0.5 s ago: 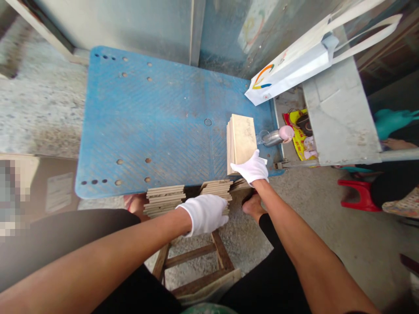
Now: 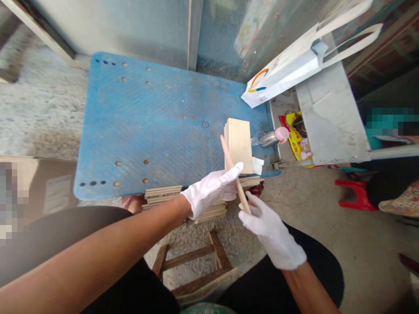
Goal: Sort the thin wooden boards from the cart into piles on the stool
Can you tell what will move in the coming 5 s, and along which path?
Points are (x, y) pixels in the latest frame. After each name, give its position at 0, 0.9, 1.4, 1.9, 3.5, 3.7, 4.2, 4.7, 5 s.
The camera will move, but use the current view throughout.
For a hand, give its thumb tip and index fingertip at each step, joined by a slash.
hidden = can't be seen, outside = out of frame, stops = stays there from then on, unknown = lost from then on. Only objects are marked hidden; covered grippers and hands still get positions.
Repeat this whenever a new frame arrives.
thin wooden board: (244, 164) (254, 232) (266, 235) (247, 201) hidden hidden hidden hidden hidden
thin wooden board: (240, 145) (240, 145) (240, 145) (240, 145) (240, 142) (241, 142) (241, 185) (237, 209) (254, 231)

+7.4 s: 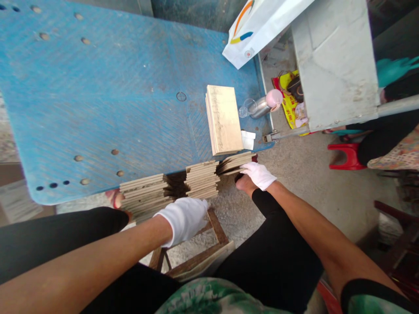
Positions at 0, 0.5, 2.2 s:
thin wooden board: (225, 119) (225, 119) (220, 181)
left hand: (202, 220)/(203, 212) (203, 219)/(203, 211) (219, 171)/(223, 170)
right hand: (242, 171)/(239, 169) (235, 144)/(252, 132) unknown

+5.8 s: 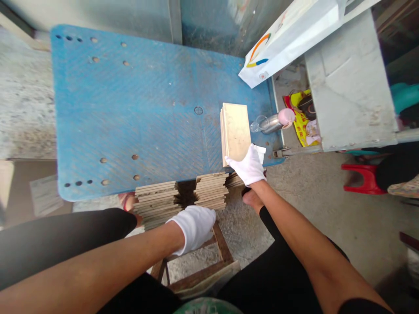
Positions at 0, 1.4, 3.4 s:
thin wooden board: (237, 132) (231, 197) (244, 190)
left hand: (208, 232)/(210, 221) (239, 194)/(240, 192) (211, 234)/(211, 226)
right hand: (227, 158)/(253, 144) (241, 221)/(259, 193) (251, 193)/(247, 188)

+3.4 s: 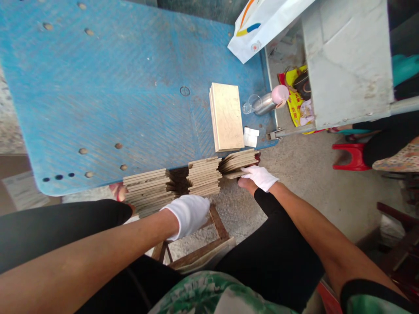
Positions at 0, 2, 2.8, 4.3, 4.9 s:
thin wooden board: (228, 116) (222, 148) (244, 203) (237, 179) (239, 173)
left hand: (205, 218)/(205, 210) (224, 148)/(229, 154) (230, 218)/(237, 215) (208, 217)/(207, 208) (207, 216)/(207, 208)

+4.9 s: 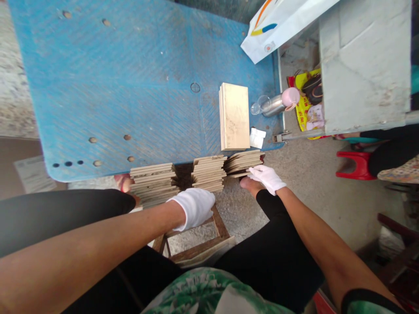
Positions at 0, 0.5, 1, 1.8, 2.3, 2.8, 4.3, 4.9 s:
thin wooden board: (236, 116) (236, 116) (236, 116) (236, 113) (236, 125) (224, 180) (248, 197) (237, 183)
left hand: (211, 212)/(210, 205) (211, 214)/(211, 204) (210, 213)/(210, 204) (228, 159)/(226, 163) (231, 141)/(231, 153) (227, 163)/(229, 162) unknown
right hand: (248, 169)/(249, 172) (257, 167)/(256, 168) (242, 146)/(260, 135) (222, 138)/(253, 124) (238, 147)/(240, 140) unknown

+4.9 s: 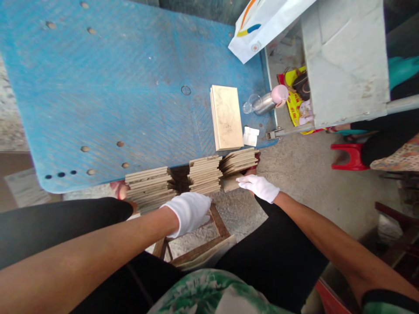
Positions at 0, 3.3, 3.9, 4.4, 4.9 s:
thin wooden board: (228, 116) (220, 188) (242, 207) (241, 208) (235, 184)
left hand: (208, 216)/(206, 208) (220, 167)/(223, 167) (232, 218)/(237, 217) (208, 219)/(206, 208) (206, 216)/(205, 207)
right hand: (241, 185)/(238, 181) (229, 206)/(241, 180) (259, 208)/(247, 199) (263, 216)/(254, 206) (241, 191)/(237, 187)

